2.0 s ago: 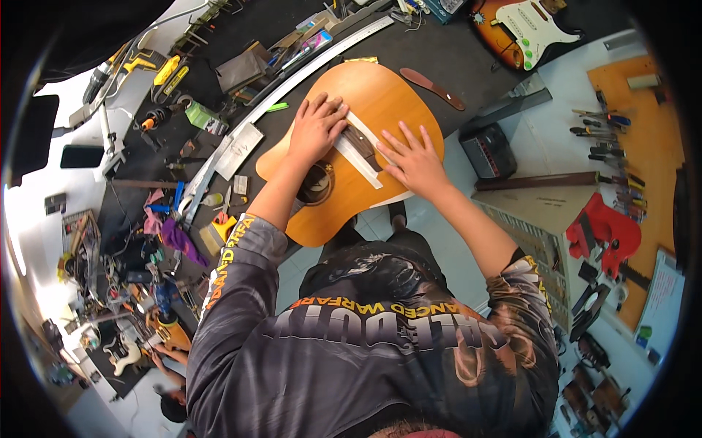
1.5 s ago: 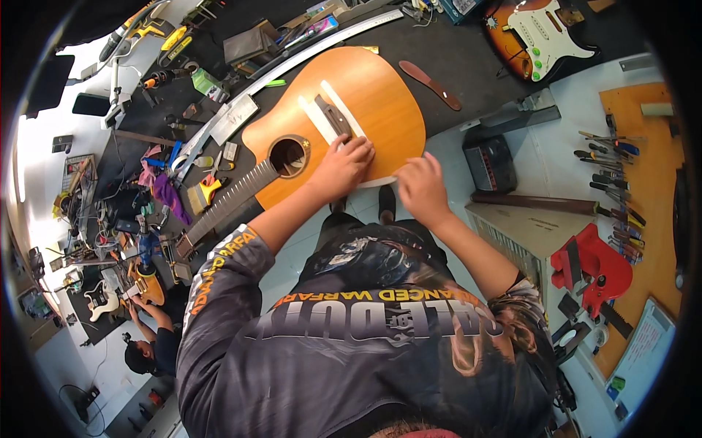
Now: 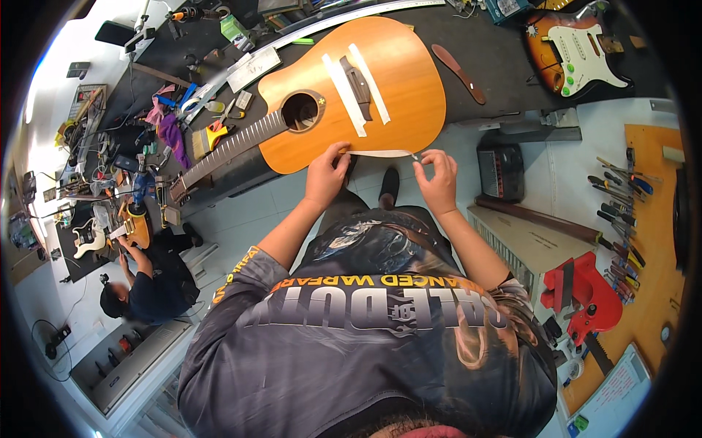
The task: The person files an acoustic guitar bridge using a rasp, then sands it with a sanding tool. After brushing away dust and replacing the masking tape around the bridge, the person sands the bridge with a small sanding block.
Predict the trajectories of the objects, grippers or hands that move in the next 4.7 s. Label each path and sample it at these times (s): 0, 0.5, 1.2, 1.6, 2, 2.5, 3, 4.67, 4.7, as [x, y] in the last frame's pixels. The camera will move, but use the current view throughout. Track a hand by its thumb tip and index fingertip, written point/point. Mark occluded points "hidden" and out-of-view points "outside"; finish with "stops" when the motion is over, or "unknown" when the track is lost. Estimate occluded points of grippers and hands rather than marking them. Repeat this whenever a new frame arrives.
strip of white masking tape: [380, 153] [379, 153] [371, 161] [360, 147] [370, 93] [376, 87] [375, 84] [371, 78] [371, 78]
left hand: [347, 154]/[345, 143] [347, 155]/[349, 142] [349, 162]/[352, 160] [327, 140]/[331, 139] [350, 69]/[354, 62] [377, 59]/[381, 52] stops
right hand: [417, 161]/[425, 157] [409, 160]/[416, 156] [394, 156]/[401, 158] [400, 145]/[396, 145] [396, 116]/[394, 124] [398, 107]/[399, 120] stops

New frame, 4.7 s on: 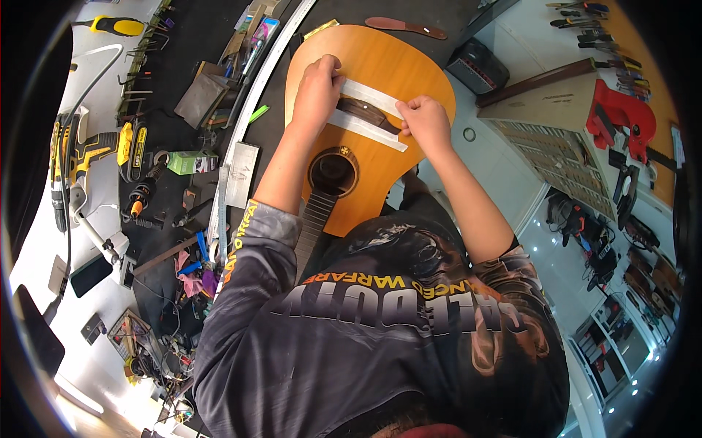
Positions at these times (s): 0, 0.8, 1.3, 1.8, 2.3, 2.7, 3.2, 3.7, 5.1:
left hand: [341, 76]/[336, 64] [365, 106]/[369, 90] [342, 91]/[332, 75] [385, 130]/[368, 114] [380, 127]/[365, 114] [409, 150]/[402, 137] [667, 284]/[667, 275] unknown
right hand: [398, 100]/[407, 110] [390, 123]/[386, 96] [412, 128]/[395, 106] [365, 96]/[340, 88] [383, 100]/[356, 93] [387, 113]/[361, 107] [379, 105]/[353, 96] [385, 107]/[360, 102] [457, 164]/[448, 160]

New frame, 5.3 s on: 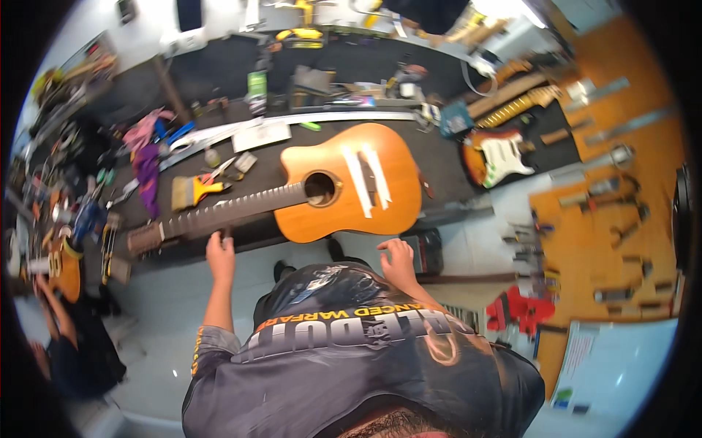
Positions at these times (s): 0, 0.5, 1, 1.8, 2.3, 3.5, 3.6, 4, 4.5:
small gray sanding block: hidden [319, 213] [371, 191] [376, 202] [383, 202] [388, 209] stops
left hand: [226, 234]/[219, 228] [312, 217]/[308, 210] [372, 198]/[366, 194] [379, 205]/[374, 206] [383, 206]/[378, 204] [392, 209]/[384, 207] [391, 210]/[383, 207] stops
right hand: [383, 253]/[381, 246] [330, 210]/[325, 207] [374, 191]/[369, 190] [377, 201]/[372, 203] [384, 199]/[380, 203] [387, 199]/[382, 201] [389, 198]/[383, 200] [387, 200]/[381, 203] [388, 207]/[382, 208]

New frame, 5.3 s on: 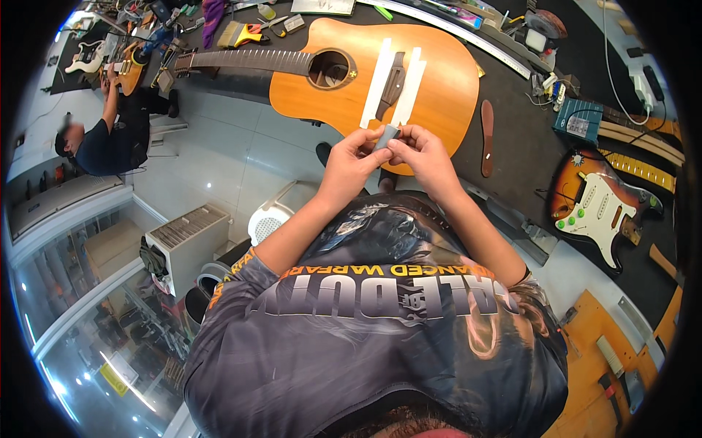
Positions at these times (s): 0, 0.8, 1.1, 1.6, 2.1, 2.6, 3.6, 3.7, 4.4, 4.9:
small gray sanding block: [385, 140] [385, 140] [385, 131] [399, 89] [398, 87] [405, 69] [406, 73] [405, 73] [401, 74] [397, 92]
left hand: [390, 148]/[389, 131] [385, 147]/[387, 130] [387, 136]/[390, 117] [393, 93]/[399, 84] [394, 92]/[398, 86] [398, 74]/[401, 68] [400, 76]/[403, 73] [403, 76]/[403, 72] [397, 82]/[401, 77] [396, 91]/[395, 89]
right hand: [390, 137]/[388, 134] [397, 133]/[393, 128] [398, 126]/[393, 119] [428, 98]/[429, 81] stops

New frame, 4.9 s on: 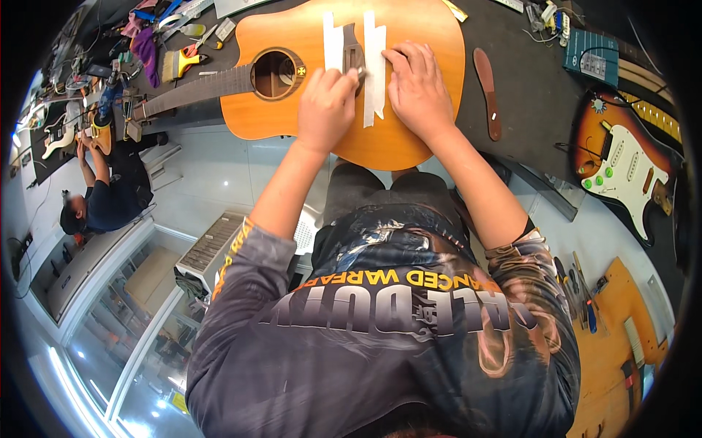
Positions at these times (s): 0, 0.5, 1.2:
small gray sanding block: [359, 73] [358, 41] [358, 41]
left hand: [358, 73]/[356, 70] [356, 55]/[357, 50] [358, 57]/[357, 53]

